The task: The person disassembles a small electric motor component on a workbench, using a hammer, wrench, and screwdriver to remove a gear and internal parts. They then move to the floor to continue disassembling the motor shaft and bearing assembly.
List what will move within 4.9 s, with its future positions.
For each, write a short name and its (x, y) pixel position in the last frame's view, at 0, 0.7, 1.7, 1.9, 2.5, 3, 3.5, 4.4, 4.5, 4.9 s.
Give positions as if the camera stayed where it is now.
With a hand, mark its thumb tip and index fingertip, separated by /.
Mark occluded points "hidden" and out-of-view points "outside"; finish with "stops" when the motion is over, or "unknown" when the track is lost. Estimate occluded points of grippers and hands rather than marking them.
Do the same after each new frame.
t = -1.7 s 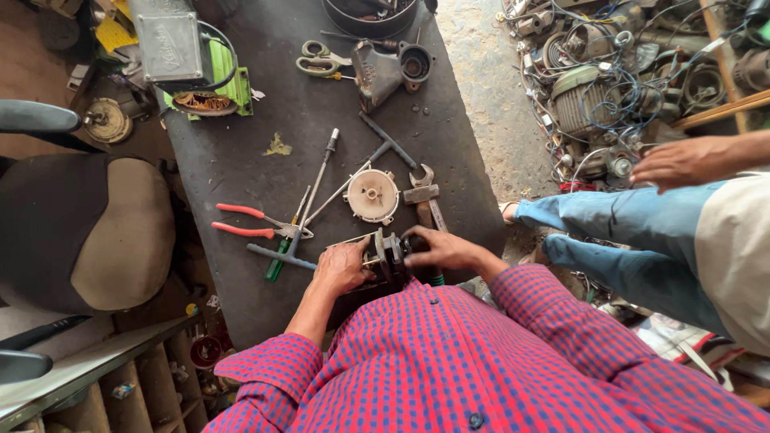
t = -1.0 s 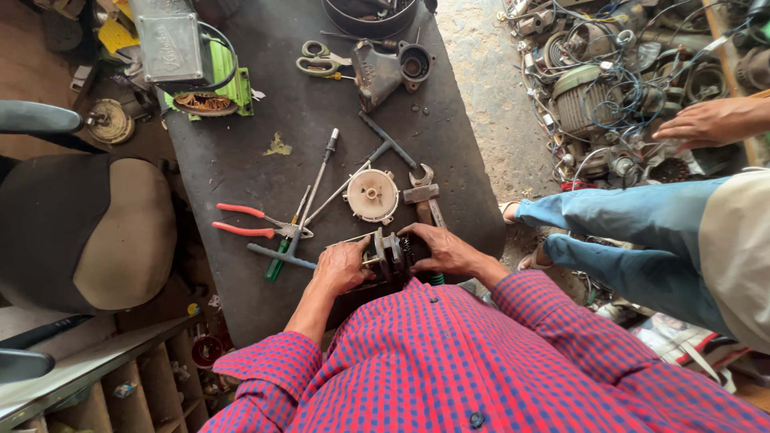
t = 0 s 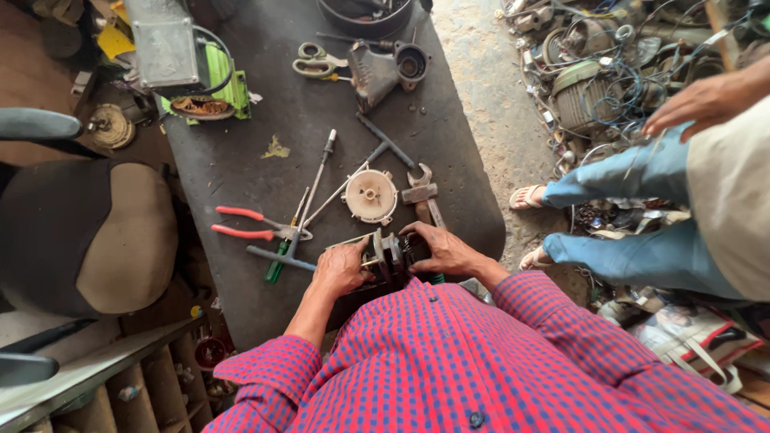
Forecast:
motor rotor assembly with metal end bracket: (385, 256) (384, 257) (382, 256) (382, 256) (382, 249) (378, 243) stops
dark toothed impeller gear: (408, 251) (412, 253) (424, 235) (428, 227) (448, 236) (451, 251) (468, 258) (455, 254) (458, 255) (464, 256)
left hand: (371, 279)/(367, 236) (370, 278)/(367, 236) (371, 277)/(366, 234) (371, 276)/(365, 235) (375, 268)/(371, 222) (367, 261)/(364, 225) stops
right hand: (411, 269)/(405, 232) (406, 248)/(412, 242) (425, 256)/(413, 222) (439, 239)/(427, 206) (474, 250)/(451, 207) (472, 248)/(451, 226) (464, 252)/(466, 243) (474, 251)/(455, 236) (475, 251)/(456, 240) (447, 257)/(456, 244)

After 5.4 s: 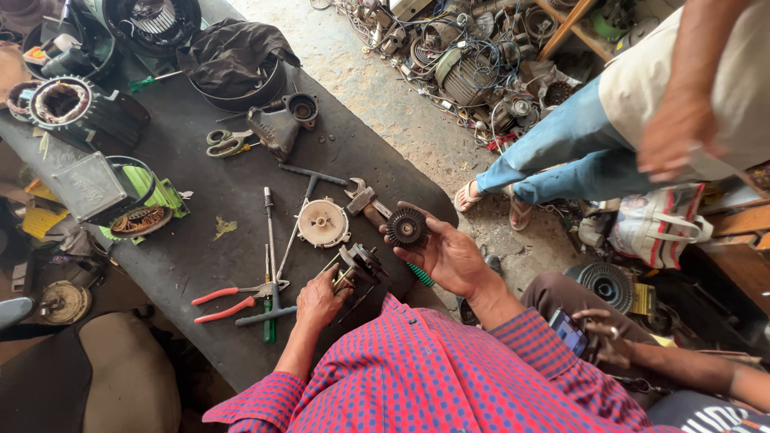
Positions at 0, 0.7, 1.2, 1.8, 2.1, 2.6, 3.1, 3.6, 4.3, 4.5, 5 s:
dark toothed impeller gear: (407, 227) (402, 231) (403, 229) (411, 211) (431, 209) (438, 217) (425, 210) (432, 217) (422, 212) (417, 212) (416, 215)
right hand: (430, 216)/(400, 204) (393, 257)/(408, 193) (395, 251)/(401, 221) (428, 214)/(408, 208) (448, 200)/(425, 204) (434, 212)/(434, 212) (426, 216)/(419, 207) (443, 207)/(432, 209) (423, 228)/(419, 209) (433, 220)/(417, 208) (432, 220)/(415, 210)

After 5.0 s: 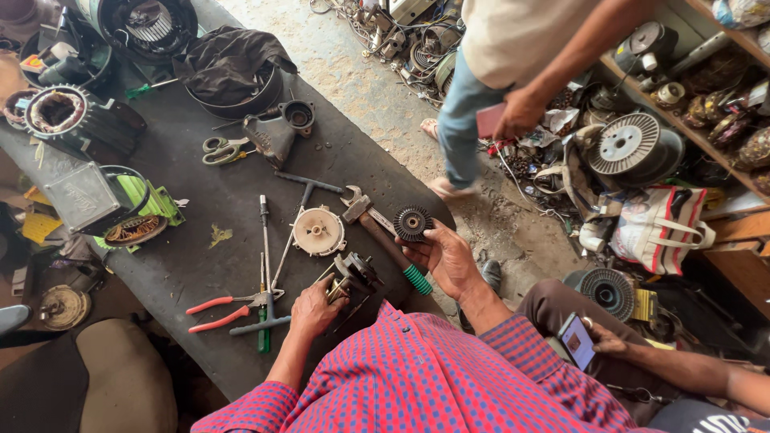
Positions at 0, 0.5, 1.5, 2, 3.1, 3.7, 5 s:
dark toothed impeller gear: (413, 224) (419, 229) (415, 199) (399, 203) (357, 230) stops
left hand: (349, 299)/(332, 272) (348, 301)/(332, 274) (348, 312)/(330, 285) (352, 309)/(338, 280) (347, 308)/(345, 297) stops
right hand: (428, 228)/(412, 218) (424, 221)/(417, 223) (422, 193)/(414, 199) (398, 219)/(396, 206) (378, 280)/(378, 272) (379, 287)/(379, 278) (397, 290)/(371, 277)

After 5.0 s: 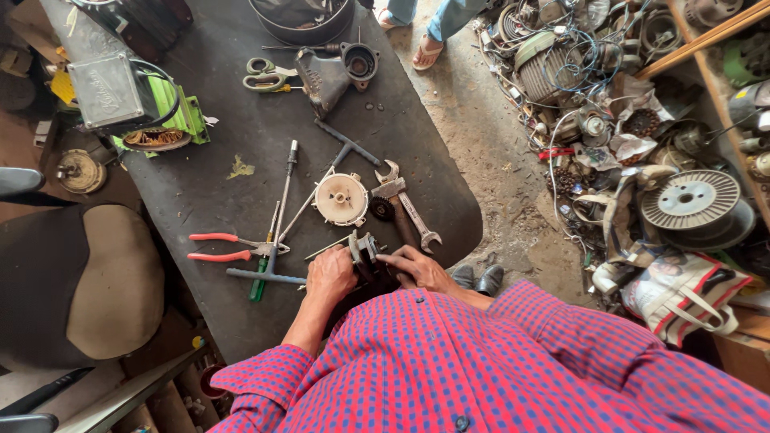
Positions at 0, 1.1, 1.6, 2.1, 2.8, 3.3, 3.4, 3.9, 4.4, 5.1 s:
green-handled screwdriver with yellow shaft: (263, 259) (263, 259) (263, 259) (263, 259) (263, 259) (271, 232) (273, 233) (281, 215) (444, 268) (437, 261)
left hand: (347, 266)/(350, 259) (349, 263)/(352, 258) (351, 266)/(352, 259) (354, 267)/(356, 258) (368, 267)/(368, 258) (384, 270)/(382, 260) (383, 269)/(381, 259) (366, 263)/(366, 257) (351, 281)/(348, 260) (351, 287)/(343, 265)
right hand: (400, 278)/(379, 256) (384, 247)/(374, 238) (383, 251)/(369, 238) (392, 233)/(383, 222) (286, 250)/(271, 249) (267, 311)/(268, 303) (275, 314)/(278, 306) (322, 203)/(325, 178) (459, 290)/(460, 275) (451, 274)/(440, 254)

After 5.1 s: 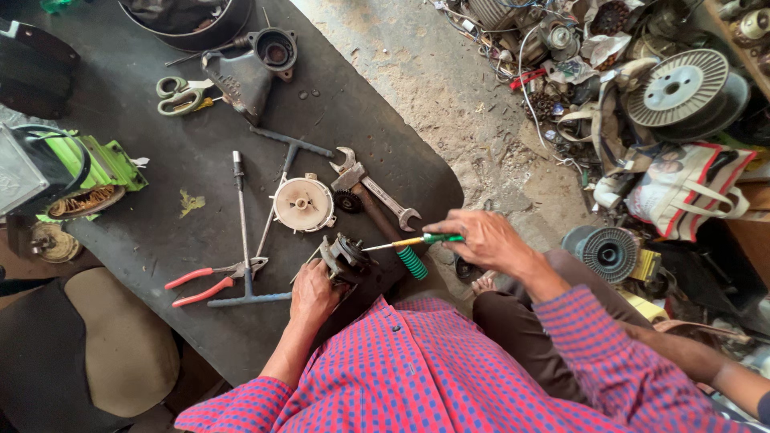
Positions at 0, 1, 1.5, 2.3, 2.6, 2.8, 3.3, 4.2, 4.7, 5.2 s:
green-handled screwdriver with yellow shaft: (421, 239) (408, 215) (417, 273) (412, 277) (417, 252) (416, 258) (419, 259) (416, 260) (407, 271) (419, 238)
left hand: (347, 285)/(333, 266) (345, 283)/(337, 260) (345, 281)/(338, 258) (341, 278)/(335, 257) (344, 278)/(334, 251) (340, 276)/(335, 252) (340, 275)/(333, 247) (335, 274)/(328, 258) (336, 274)/(331, 254) (341, 274)/(331, 251)
right hand: (441, 248)/(425, 230) (435, 213)/(416, 205) (433, 293)/(424, 265) (420, 294)/(418, 274) (434, 265)/(425, 245) (428, 272)/(421, 252) (434, 274)/(426, 253) (430, 276)/(423, 254) (415, 289)/(410, 267) (437, 251)/(422, 234)

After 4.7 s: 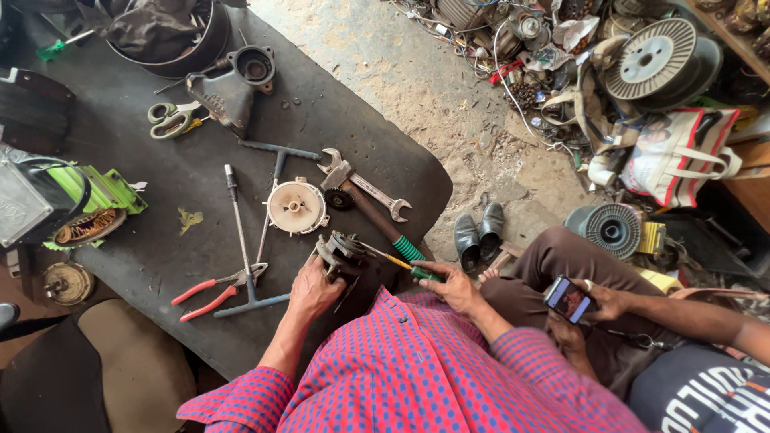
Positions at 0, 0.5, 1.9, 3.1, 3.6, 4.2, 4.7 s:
motor rotor assembly with metal end bracket: (338, 254) (340, 253) (338, 252) (343, 262) (332, 265) (328, 270) (326, 288)
green-handled screwdriver with yellow shaft: (408, 266) (416, 232) (358, 198) (296, 170) stops
small dark seal ring: hidden hidden hidden (361, 218) (338, 208) (316, 215) (318, 215)
left hand: (339, 277)/(332, 258) (344, 277)/(332, 256) (339, 270)/(330, 257) (349, 287)/(336, 266) (340, 290)/(327, 288) (338, 291)/(329, 290) (320, 301)/(314, 296)
right hand: (418, 282)/(411, 262) (434, 241)/(418, 227) (379, 215)/(366, 192) (358, 227)/(352, 217) (340, 217)/(333, 205) (325, 222)/(307, 211) (364, 262)/(351, 250)

